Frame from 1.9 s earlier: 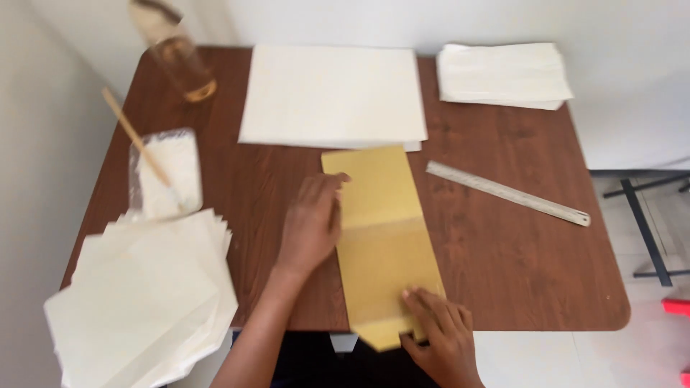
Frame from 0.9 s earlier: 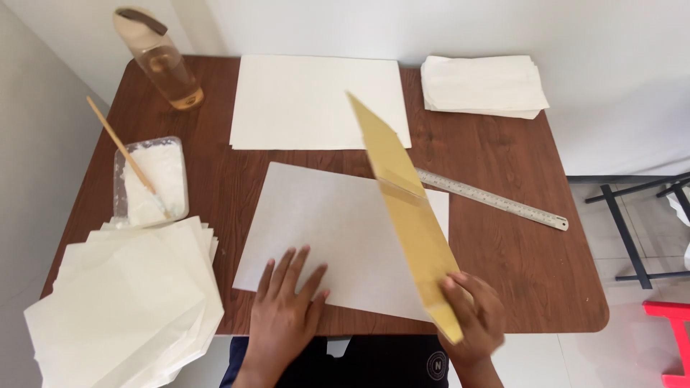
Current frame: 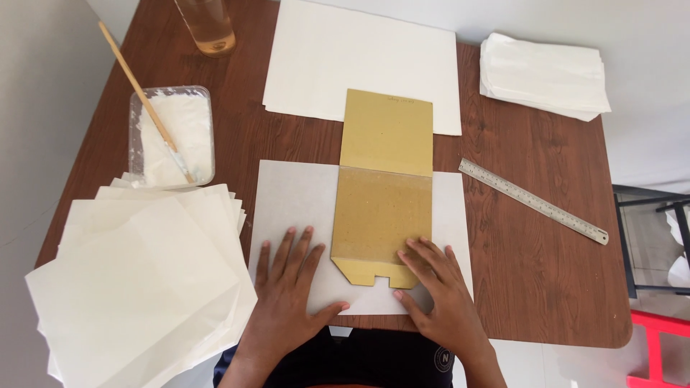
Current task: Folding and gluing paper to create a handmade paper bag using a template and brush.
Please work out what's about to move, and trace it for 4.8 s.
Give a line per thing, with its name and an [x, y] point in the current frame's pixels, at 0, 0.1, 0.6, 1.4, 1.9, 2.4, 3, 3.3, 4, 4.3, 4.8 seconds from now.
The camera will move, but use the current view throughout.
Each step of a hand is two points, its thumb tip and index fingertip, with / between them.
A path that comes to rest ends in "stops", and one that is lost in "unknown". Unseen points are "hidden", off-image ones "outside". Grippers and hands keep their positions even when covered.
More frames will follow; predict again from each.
white paper sheet: [359, 237] [361, 237] [361, 237] [361, 237] [361, 237] [376, 241] [393, 240] [393, 238] [395, 239] [391, 237] [387, 236]
left hand: [351, 303]/[322, 244] [349, 301]/[325, 239] [348, 301]/[324, 235] [348, 302]/[325, 236] [332, 288]/[319, 256] [359, 323]/[303, 279] [361, 303]/[386, 287] [367, 304]/[392, 299] [364, 299]/[396, 299] [388, 253]/[410, 238] [402, 228]/[408, 190]
right hand: [396, 292]/[400, 252] [403, 288]/[405, 250] [407, 283]/[404, 247] [408, 284]/[404, 247] [405, 289]/[406, 247] [405, 290]/[405, 249] [426, 292]/[430, 241] [429, 294]/[424, 240] [423, 282]/[409, 247] [423, 284]/[406, 246] [421, 289]/[399, 253]

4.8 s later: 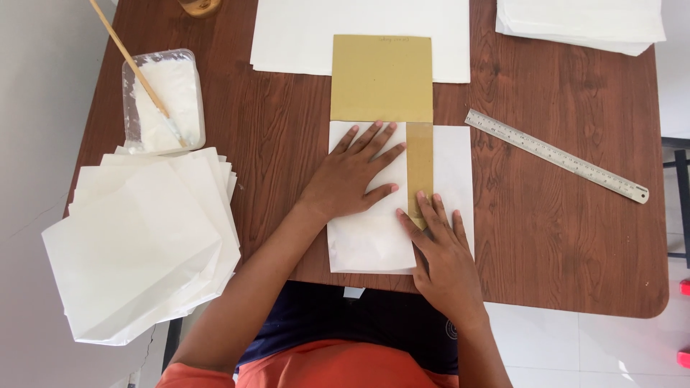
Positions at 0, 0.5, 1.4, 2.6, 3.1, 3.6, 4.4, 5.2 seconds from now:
yellow-brown cardboard template: [382, 121] [382, 121] [382, 121] [372, 125] [373, 125] [376, 129] [373, 131] [363, 126]
left hand: [397, 187]/[405, 147] [397, 188]/[408, 148] [398, 188]/[402, 141] [396, 197]/[400, 143] [400, 196]/[402, 142] [355, 214]/[345, 164] [362, 215]/[358, 163] [359, 215]/[355, 162]
right hand: [417, 249]/[393, 212] [414, 242]/[390, 213] [329, 292]/[321, 232] [425, 139]/[404, 120] [422, 133]/[416, 107] [415, 136]/[417, 117] [418, 139]/[416, 120] [361, 355]/[318, 285]

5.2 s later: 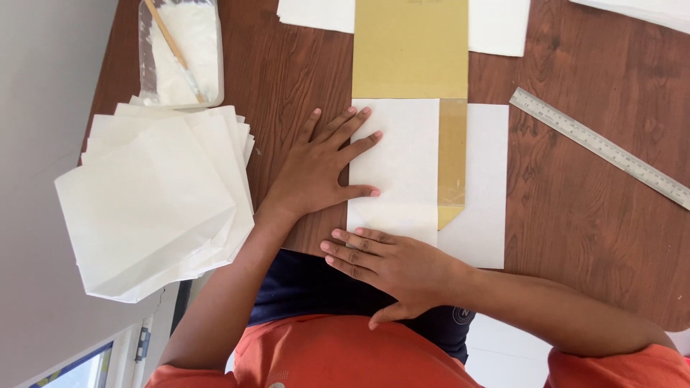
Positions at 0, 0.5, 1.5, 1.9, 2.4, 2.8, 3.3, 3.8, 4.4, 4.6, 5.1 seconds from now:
white paper sheet: [412, 180] [395, 185] stops
wooden glue brush: [164, 32] [164, 32] [164, 32] [164, 16] outside [457, 11] [551, 160] [494, 194] [497, 87] [506, 108] [503, 194]
left hand: [378, 190]/[379, 133] [393, 199]/[384, 140] [380, 219]/[371, 150] [378, 222]/[375, 153] [379, 221]/[376, 147] [380, 214]/[381, 153] [397, 204]/[392, 134] [402, 212]/[385, 127] stops
right hand: [365, 332]/[328, 258] [429, 165]/[431, 156] [371, 44]/[368, 52] outside outside outside [537, 150]/[526, 139] [488, 188]/[483, 179] [488, 66]/[487, 82] [484, 96]/[488, 102] [477, 178]/[481, 187]

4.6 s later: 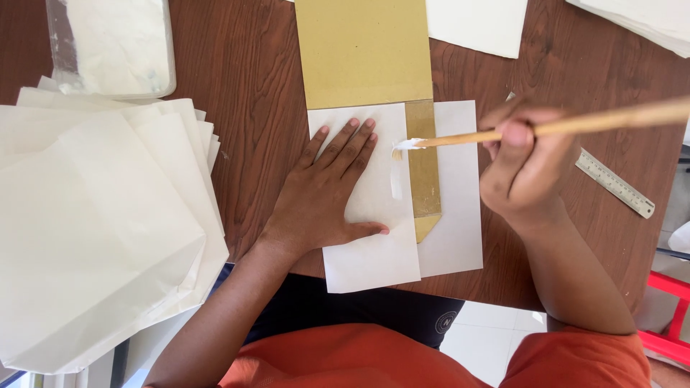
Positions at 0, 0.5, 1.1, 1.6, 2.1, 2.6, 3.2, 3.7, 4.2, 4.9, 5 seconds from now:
wooden glue brush: [523, 131] [510, 220] [534, 132] [520, 226] [532, 106] [517, 225] [535, 140] [530, 209] [532, 128] [494, 260] [507, 251]
right hand: [513, 125]/[509, 126] [498, 217]/[489, 215] [538, 123]/[526, 123] [508, 222]/[498, 216] [545, 93]/[520, 102] [511, 224]/[499, 224] [528, 138]/[510, 138] [519, 219]/[503, 224] [536, 124]/[510, 131] [485, 248]/[492, 250] [502, 250]/[491, 247]

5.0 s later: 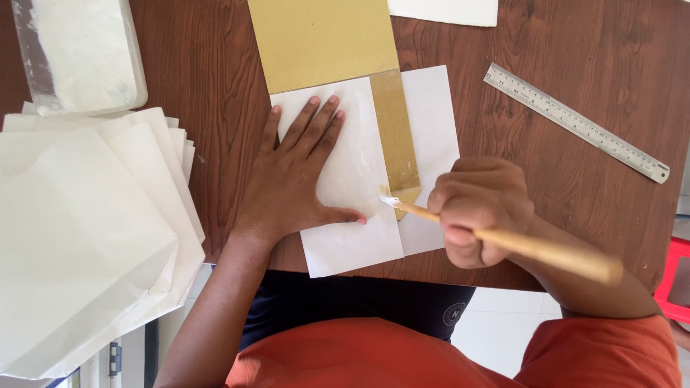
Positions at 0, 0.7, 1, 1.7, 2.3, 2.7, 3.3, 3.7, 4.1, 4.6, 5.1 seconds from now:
wooden glue brush: [474, 231] [501, 187] [463, 264] [494, 170] [454, 226] [475, 132] [482, 237] [479, 224] [457, 265] [626, 221] [313, 109]
left hand: [367, 222]/[341, 110] [368, 224]/[343, 111] [368, 223]/[343, 110] [368, 224]/[342, 111] [367, 222]/[343, 112] [368, 222]/[343, 111] [369, 224]/[344, 112] [368, 223]/[345, 111] [370, 222]/[347, 111] [370, 210]/[342, 146] [343, 252]/[327, 210]
right hand: [458, 230]/[461, 228] [481, 185]/[467, 176] [446, 232]/[455, 254] [477, 172]/[464, 166] [435, 229]/[444, 237] [463, 134]/[452, 145] [474, 242]/[455, 227] [470, 238]/[449, 231] [451, 273]/[442, 261] outside/[625, 193] [357, 102]/[361, 90]

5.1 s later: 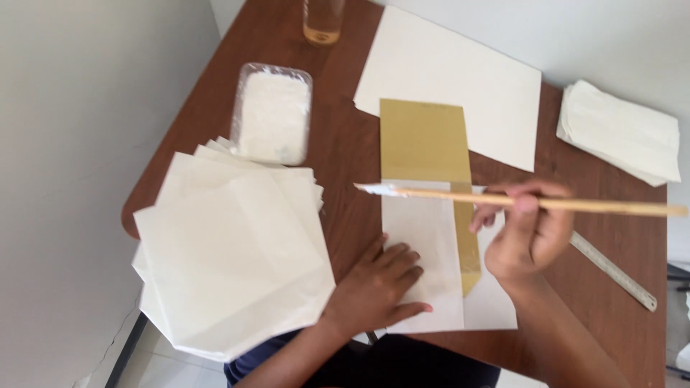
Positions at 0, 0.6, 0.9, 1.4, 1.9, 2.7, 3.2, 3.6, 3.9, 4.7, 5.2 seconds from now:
white paper sheet: [437, 257] [437, 257] [437, 257] [437, 257] [427, 255] [429, 251] [418, 250] [418, 250] [418, 250] [423, 252] [422, 254]
wooden glue brush: [512, 200] [294, 82] [301, 113] stops
left hand: [431, 309]/[416, 273] [405, 263]/[408, 277] [413, 309]/[414, 279] [422, 311]/[419, 272] [435, 278]/[427, 234] [435, 283]/[432, 227] [434, 278]/[433, 226] [436, 278]/[434, 227] [436, 278]/[435, 227] [435, 281]/[435, 229] [441, 277]/[433, 217]
right hand: [525, 202]/[513, 196] [314, 61]/[309, 81] [411, 145]/[391, 142] [508, 334]/[516, 321] [485, 318]/[489, 317] [468, 303]/[520, 283] [474, 319]/[458, 299] [460, 317]/[448, 299] [458, 321]/[445, 301] [445, 343]/[444, 314] [453, 292]/[475, 239]

